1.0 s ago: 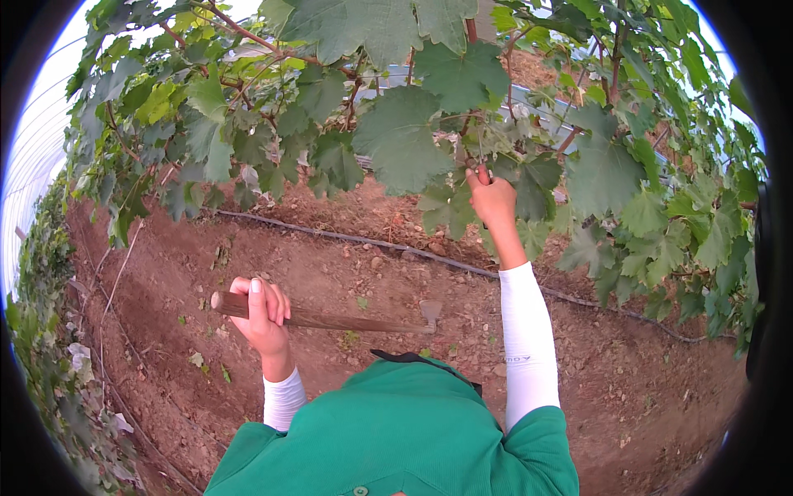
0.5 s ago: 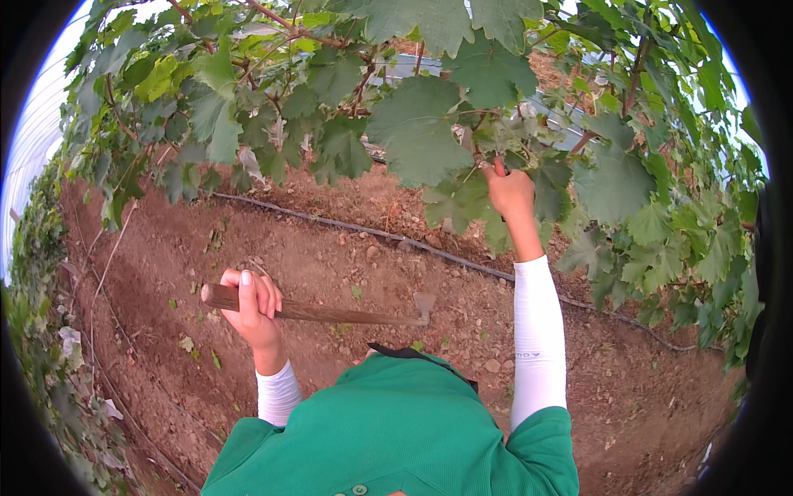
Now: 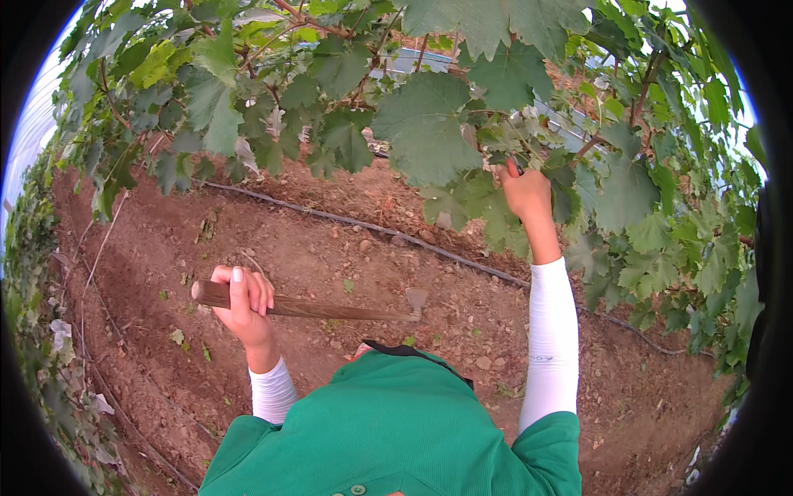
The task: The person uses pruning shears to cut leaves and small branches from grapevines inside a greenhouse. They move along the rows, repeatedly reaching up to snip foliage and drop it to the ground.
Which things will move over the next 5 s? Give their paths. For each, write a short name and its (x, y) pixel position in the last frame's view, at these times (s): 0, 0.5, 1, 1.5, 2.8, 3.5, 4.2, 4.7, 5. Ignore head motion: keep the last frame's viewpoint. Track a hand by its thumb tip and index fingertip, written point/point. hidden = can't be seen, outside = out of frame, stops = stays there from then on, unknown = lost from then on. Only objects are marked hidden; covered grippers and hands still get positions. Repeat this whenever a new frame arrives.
wooden-handled hoe: (307, 309) (306, 303) (305, 298) (313, 297) (385, 266) (489, 308) (522, 322) (564, 357) (569, 377)
pruning shears: (514, 164) (517, 160) (509, 182) (488, 218) (447, 288) (477, 320) (477, 353) (522, 415) (530, 460)
right hand: (502, 169)/(515, 184) (500, 165)/(519, 183) (494, 191)/(508, 205) (481, 211)/(477, 230) (431, 305)/(436, 305) (455, 325)/(454, 337) (473, 349)/(462, 348) (522, 411)/(512, 405) (531, 454)/(514, 450)

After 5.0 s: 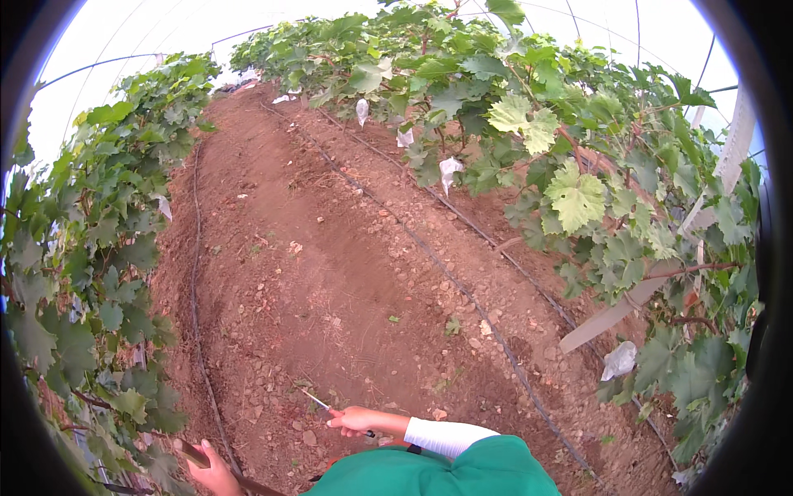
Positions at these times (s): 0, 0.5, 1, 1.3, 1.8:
wooden-handled hoe: (242, 481) (201, 361) (327, 261) (367, 245) (404, 221)
pruning shears: (332, 410) (370, 355) (391, 315) (424, 279) (425, 208)
left hand: (202, 450)/(197, 453) (188, 331)/(190, 346) (322, 250)/(310, 258) (371, 227)/(359, 234) (417, 222)/(408, 217)
right hand: (326, 424)/(337, 431) (355, 359)/(357, 370) (378, 313)/(379, 321) (411, 280)/(410, 292) (418, 219)/(417, 215)

